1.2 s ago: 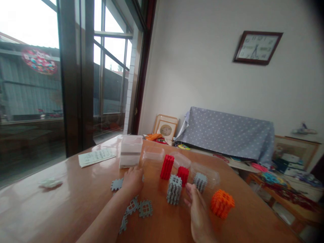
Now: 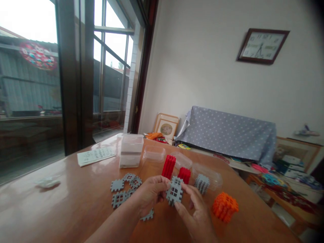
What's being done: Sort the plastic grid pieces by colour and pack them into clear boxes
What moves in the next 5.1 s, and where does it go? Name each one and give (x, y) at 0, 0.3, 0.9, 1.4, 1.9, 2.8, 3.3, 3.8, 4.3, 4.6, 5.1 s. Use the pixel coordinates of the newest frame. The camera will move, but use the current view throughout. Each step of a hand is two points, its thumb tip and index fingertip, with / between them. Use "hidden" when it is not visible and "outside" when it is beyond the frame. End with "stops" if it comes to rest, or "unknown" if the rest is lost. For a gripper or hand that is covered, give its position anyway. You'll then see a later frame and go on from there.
grey window grid piece: (175, 190) (175, 190) (180, 180) (179, 181) (178, 182) (178, 182) (178, 182) hidden hidden hidden hidden
grey window grid piece: (147, 215) (147, 215) (147, 215) (147, 215) (147, 215) (145, 218) (161, 208) (177, 192) (178, 186) (183, 180) (180, 180)
left hand: (171, 186)/(170, 187) (171, 183)/(170, 185) (165, 172)/(171, 176) (168, 174)/(174, 177) (163, 170)/(171, 176) (150, 161)/(153, 167) (159, 168)/(160, 176) (174, 193)/(171, 195) (171, 183)/(170, 190) (167, 173)/(170, 180) (168, 173)/(172, 182)
right hand: (180, 202)/(181, 186) (178, 202)/(181, 184) (183, 187)/(187, 177) (182, 187)/(185, 177) (189, 186)/(190, 178) (148, 230)/(144, 218) (167, 203)/(164, 213) (186, 190)/(179, 191) (180, 196)/(184, 180) (187, 187)/(190, 177) (183, 187)/(186, 177)

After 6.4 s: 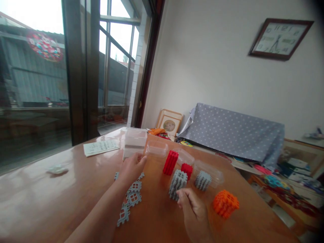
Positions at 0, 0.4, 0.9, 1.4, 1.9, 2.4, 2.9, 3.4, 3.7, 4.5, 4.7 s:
solid grey grid piece: (117, 176) (119, 177) hidden hidden hidden hidden (167, 185) (186, 192) (212, 167) (208, 173) (207, 174)
left hand: (147, 157)/(145, 158) (146, 171)/(140, 166) (148, 158)/(149, 163) (130, 163)/(132, 167) (139, 177)/(135, 176) (138, 177)/(135, 172) (163, 173)/(160, 171) (176, 179)/(174, 177) (161, 166)/(160, 168) (160, 165)/(158, 169) (158, 164)/(156, 167)
right hand: (181, 195)/(177, 200) (162, 207)/(162, 215) (162, 208)/(161, 216) (149, 228)/(148, 216) (148, 233)/(145, 218) (154, 224)/(150, 215) (174, 199)/(181, 180) (181, 197)/(182, 178) (210, 172)/(209, 164) (207, 177)/(208, 171) (211, 169)/(212, 164)

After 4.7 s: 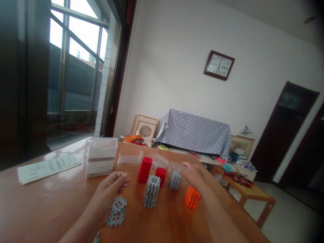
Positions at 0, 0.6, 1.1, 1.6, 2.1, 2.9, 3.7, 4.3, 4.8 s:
grey window grid piece: hidden hidden hidden (133, 182) (148, 189) (151, 187) (156, 179) stops
left hand: (128, 175)/(127, 179) (117, 188)/(118, 179) (118, 193)/(117, 191) (133, 182)/(130, 184) (146, 190)/(141, 198) (144, 189)/(142, 194) (141, 181)/(147, 180) (143, 182)/(148, 181) (120, 175)/(121, 175)
right hand: (181, 170)/(182, 165) (135, 216)/(138, 226) (136, 219)/(139, 229) (141, 210)/(139, 211) (152, 198)/(149, 202) (153, 199)/(159, 182) (160, 184)/(162, 175) (161, 185)/(161, 177) (165, 189)/(164, 185)

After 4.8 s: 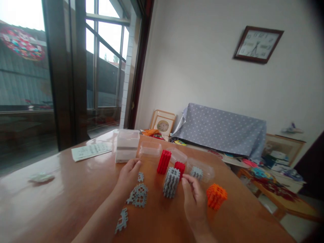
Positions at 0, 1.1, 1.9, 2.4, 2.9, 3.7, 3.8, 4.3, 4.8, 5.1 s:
grey window grid piece: (140, 177) (162, 175) (167, 190) (166, 183) (169, 182) (176, 171) stops
left hand: (142, 163)/(143, 163) (157, 169)/(163, 173) (164, 184)/(164, 184) (163, 181)/(159, 178) (164, 182)/(159, 179) (160, 172)/(159, 176) (160, 173)/(159, 176) (159, 172)/(159, 175) (152, 167)/(151, 170) (145, 184)/(146, 178)
right hand: (185, 182)/(183, 178) (167, 196)/(171, 182) (172, 203)/(170, 182) (170, 197)/(177, 177) (171, 193)/(175, 177) (179, 177)/(181, 168) (179, 177)/(181, 168) (180, 176)/(181, 167) (187, 176)/(185, 171) (169, 197)/(166, 202)

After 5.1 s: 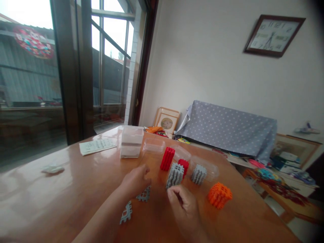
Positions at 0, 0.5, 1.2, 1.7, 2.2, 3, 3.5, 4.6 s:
grey window grid piece: (148, 183) (150, 178) (173, 183) (173, 175) (183, 167) (178, 167) stops
grey window grid piece: (144, 194) (144, 194) (144, 194) (144, 194) (144, 194) (144, 194) (144, 194) (162, 179)
left hand: (149, 179)/(149, 173) (152, 182)/(152, 177) (166, 179)/(165, 181) (166, 178)/(163, 180) (166, 172)/(164, 176) (165, 172)/(165, 175) (156, 166)/(156, 169) (161, 170)/(166, 175)
right hand: (171, 193)/(169, 198) (166, 195)/(163, 197) (172, 190)/(175, 176) (175, 186)/(181, 173) (187, 173)/(190, 165) (183, 173)/(185, 165) (190, 173)/(188, 165) (166, 195)/(174, 175)

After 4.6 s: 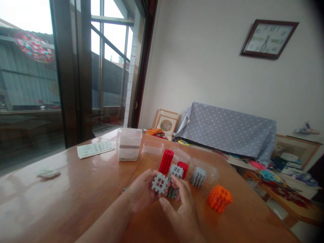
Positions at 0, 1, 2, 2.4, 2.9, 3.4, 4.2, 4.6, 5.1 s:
grey window grid piece: (160, 183) (162, 186) (178, 168) stops
grey window grid piece: (125, 190) (125, 190) (125, 190) (125, 190) (125, 190) (120, 197) (146, 192) (147, 192) (152, 174)
left hand: (159, 173)/(165, 179) (162, 175)/(166, 180) (159, 170)/(168, 170) (160, 170)/(168, 170) (127, 152)/(134, 156) unknown
right hand: (164, 199)/(172, 178) (168, 197)/(169, 181) (184, 175)/(185, 168) (183, 176)/(185, 167) (167, 196)/(164, 190) (106, 240)/(113, 199) (155, 203)/(152, 208) (155, 207)/(153, 209) (158, 191)/(165, 173)

